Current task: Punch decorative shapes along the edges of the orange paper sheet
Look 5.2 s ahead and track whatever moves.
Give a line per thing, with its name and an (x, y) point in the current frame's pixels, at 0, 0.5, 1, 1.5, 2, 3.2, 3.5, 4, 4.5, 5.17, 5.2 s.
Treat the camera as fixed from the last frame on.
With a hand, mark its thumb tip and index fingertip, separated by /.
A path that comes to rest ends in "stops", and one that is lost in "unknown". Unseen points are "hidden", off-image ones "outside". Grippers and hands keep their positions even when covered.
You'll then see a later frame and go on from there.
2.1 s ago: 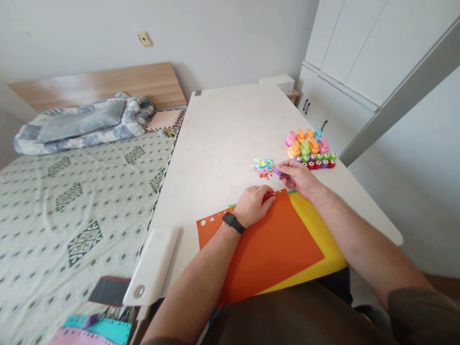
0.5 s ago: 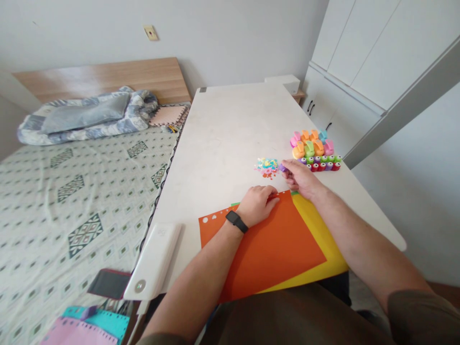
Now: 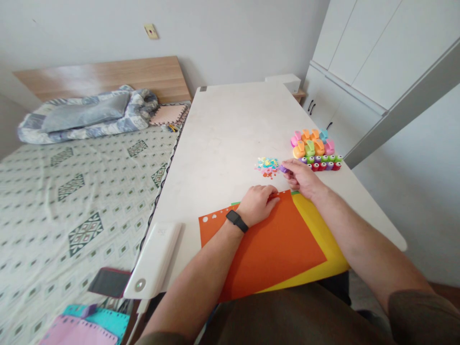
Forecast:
small purple craft punch: (284, 169) (284, 169) (286, 164) (297, 162) (298, 161) (289, 163) (279, 168) (278, 168) (285, 164) (294, 161) (295, 161)
right hand: (282, 163)/(287, 168) (281, 163)/(287, 169) (286, 158)/(287, 164) (289, 159)/(292, 162) (290, 157)/(294, 159) (289, 157)/(289, 160) (281, 163)/(280, 168) (279, 163)/(277, 169) (286, 158)/(285, 163) (298, 153)/(296, 161) (298, 153)/(296, 162)

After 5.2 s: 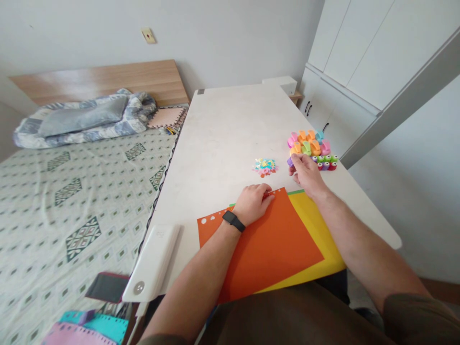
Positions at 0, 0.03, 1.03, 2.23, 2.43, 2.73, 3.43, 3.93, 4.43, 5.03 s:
small purple craft punch: (290, 162) (291, 162) (316, 157) (339, 167) stops
right hand: (294, 154)/(292, 162) (293, 154)/(292, 162) (306, 158)/(311, 154) (346, 166)/(344, 162) (347, 167)/(347, 163) (342, 168)/(343, 164) (340, 165)/(341, 162) (338, 166)/(342, 160) (338, 168)/(341, 161) (337, 168)/(339, 162)

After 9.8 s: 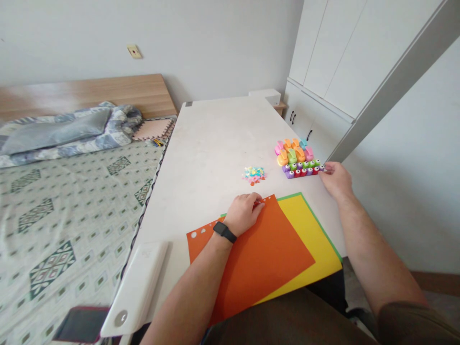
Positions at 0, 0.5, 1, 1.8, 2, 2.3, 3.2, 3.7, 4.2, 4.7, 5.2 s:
orange craft punch: (282, 159) (282, 159) (282, 159) (282, 159) (282, 159) (282, 159) (280, 161) (276, 160) (274, 182) (274, 184) (270, 190)
right hand: (320, 172)/(325, 165) (320, 173)/(325, 165) (320, 172)/(325, 164) (319, 168)/(324, 160) (318, 168)/(322, 160) (317, 168)/(322, 161) (281, 157)/(284, 155) (274, 154)/(282, 154) (282, 173)/(282, 172) (279, 177)/(275, 176) (275, 182)/(271, 181)

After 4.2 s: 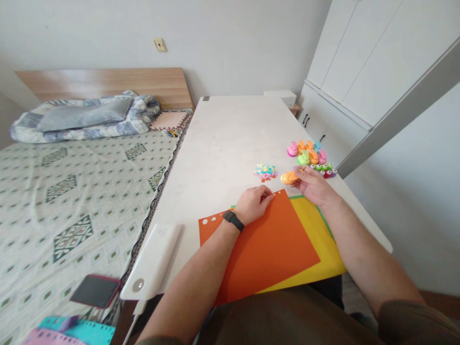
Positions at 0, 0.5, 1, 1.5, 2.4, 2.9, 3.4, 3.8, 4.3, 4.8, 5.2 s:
orange craft punch: (289, 178) (288, 180) (284, 185) (281, 188) (281, 191) (280, 191) (280, 191) (280, 191) (281, 191) (287, 182) (289, 179)
right hand: (296, 171)/(295, 170) (293, 175)/(288, 174) (288, 179)/(284, 178) (285, 186)/(281, 183) (284, 187)/(280, 187) (283, 187)/(280, 187) (283, 187)/(280, 187) (283, 186)/(281, 187) (283, 186)/(283, 188) (290, 176)/(286, 180) (293, 173)/(288, 176)

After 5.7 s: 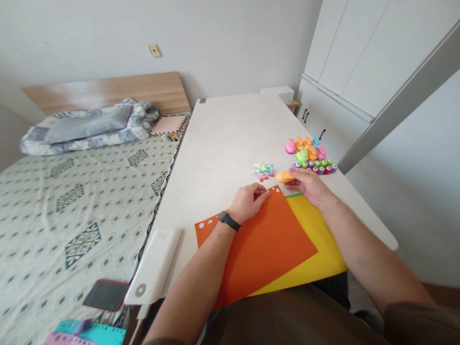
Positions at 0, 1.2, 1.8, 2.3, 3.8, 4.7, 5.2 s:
orange craft punch: (285, 177) (294, 166) (286, 179) hidden (177, 177) stops
orange paper sheet: (258, 241) (258, 228) (258, 219) (264, 248) (254, 267) (264, 249) (266, 248)
left hand: (268, 193)/(266, 193) (230, 185)/(229, 190) (227, 194)/(228, 195) (237, 196)/(236, 202) (236, 197)/(238, 185) (236, 197)/(236, 204) (236, 196)/(236, 202)
right hand: (289, 171)/(284, 174) (297, 163)/(294, 163) (290, 168)/(281, 178) (271, 170)/(273, 180) (174, 167)/(181, 170) (257, 133)/(260, 129) (285, 145)/(292, 142)

